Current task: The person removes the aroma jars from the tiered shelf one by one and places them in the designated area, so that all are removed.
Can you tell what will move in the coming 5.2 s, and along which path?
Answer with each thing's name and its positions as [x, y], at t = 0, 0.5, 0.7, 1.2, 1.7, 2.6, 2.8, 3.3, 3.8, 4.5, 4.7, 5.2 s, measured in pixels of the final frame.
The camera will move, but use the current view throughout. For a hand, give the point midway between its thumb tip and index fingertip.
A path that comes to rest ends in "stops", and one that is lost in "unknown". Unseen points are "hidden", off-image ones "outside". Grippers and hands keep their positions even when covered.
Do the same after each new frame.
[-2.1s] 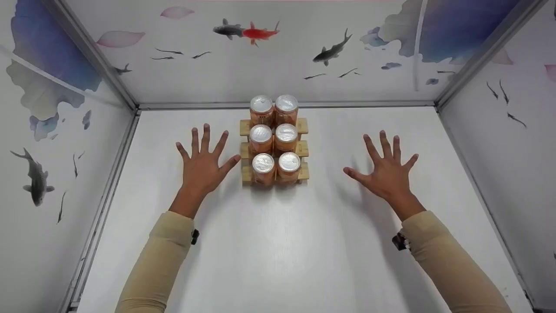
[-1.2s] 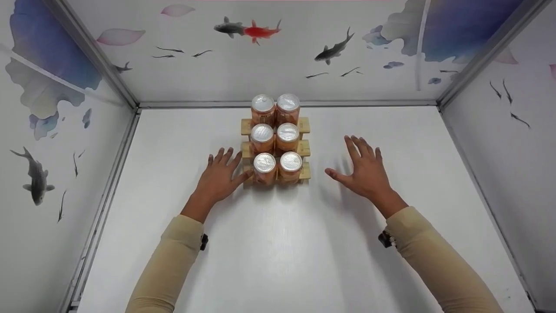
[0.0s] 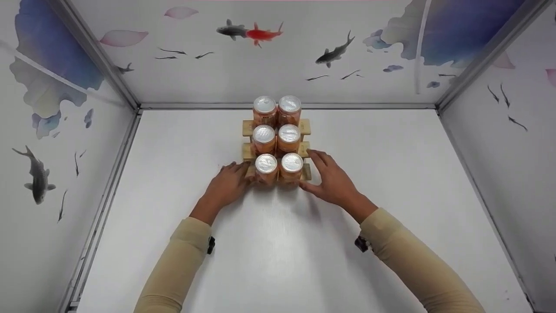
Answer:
orange can with silver lid: [292, 168] [292, 168] [292, 168] [291, 167] [292, 167] [310, 163] [316, 163] [329, 161] [336, 158] [332, 164] stops
right hand: [306, 167] [296, 169] [295, 169] [294, 168] [293, 167] [313, 162] [320, 162] [333, 160] [338, 157] [335, 162] stops

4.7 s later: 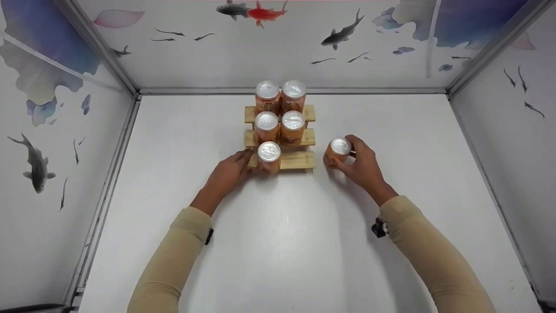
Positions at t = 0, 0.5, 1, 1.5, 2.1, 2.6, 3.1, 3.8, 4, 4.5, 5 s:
right hand: [340, 150] [342, 150] [343, 146] [338, 143] [319, 146] [302, 153] [289, 157] [276, 158] stops

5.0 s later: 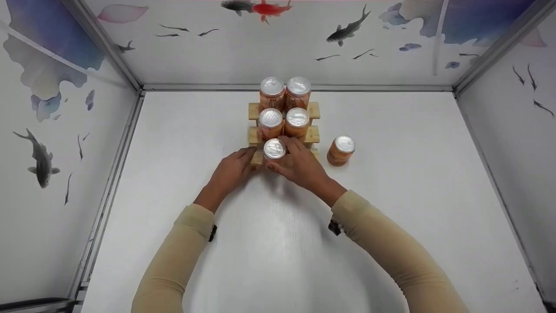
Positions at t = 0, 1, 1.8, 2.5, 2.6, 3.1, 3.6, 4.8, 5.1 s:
orange can with silver lid: [275, 153] [296, 153] [318, 156] [332, 160] [334, 161] [347, 165] [358, 165] [366, 150] [366, 148]
right hand: [278, 153] [298, 153] [320, 156] [336, 160] [338, 161] [350, 164] [361, 165] [370, 147] [369, 146]

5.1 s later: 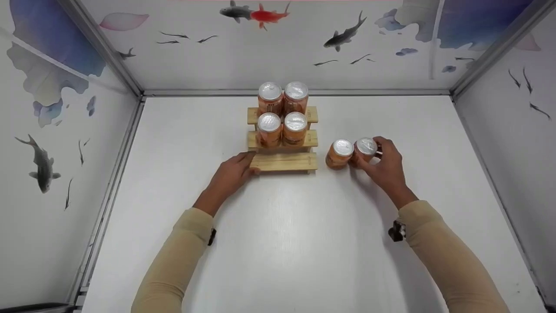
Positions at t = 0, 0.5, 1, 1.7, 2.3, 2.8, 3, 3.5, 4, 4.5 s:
right hand: [368, 149] [368, 150] [367, 150] [367, 151] [368, 144] [341, 136] [330, 133] [309, 132] [298, 128] [299, 127]

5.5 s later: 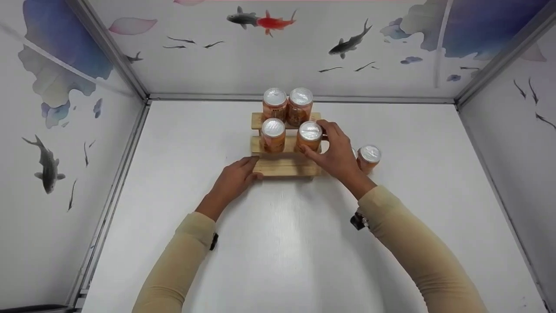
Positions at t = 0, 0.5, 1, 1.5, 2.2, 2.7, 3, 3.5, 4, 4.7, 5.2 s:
orange can with silver lid: [309, 136] [315, 144] [321, 153] [327, 161] [335, 171] [340, 179] [343, 181] stops
right hand: [311, 136] [317, 143] [324, 152] [331, 160] [339, 171] [344, 178] [346, 181] stops

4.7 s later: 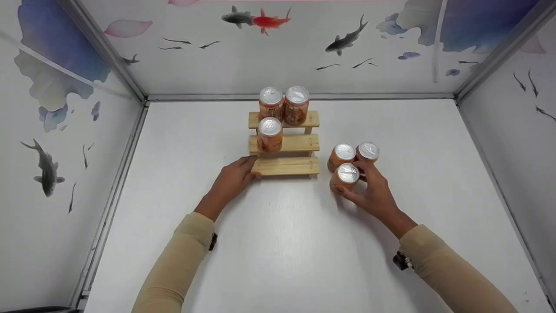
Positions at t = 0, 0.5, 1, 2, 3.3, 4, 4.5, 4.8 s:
right hand: [348, 178] [348, 178] [348, 178] [346, 164] [313, 150] [296, 144] [286, 139] [283, 137]

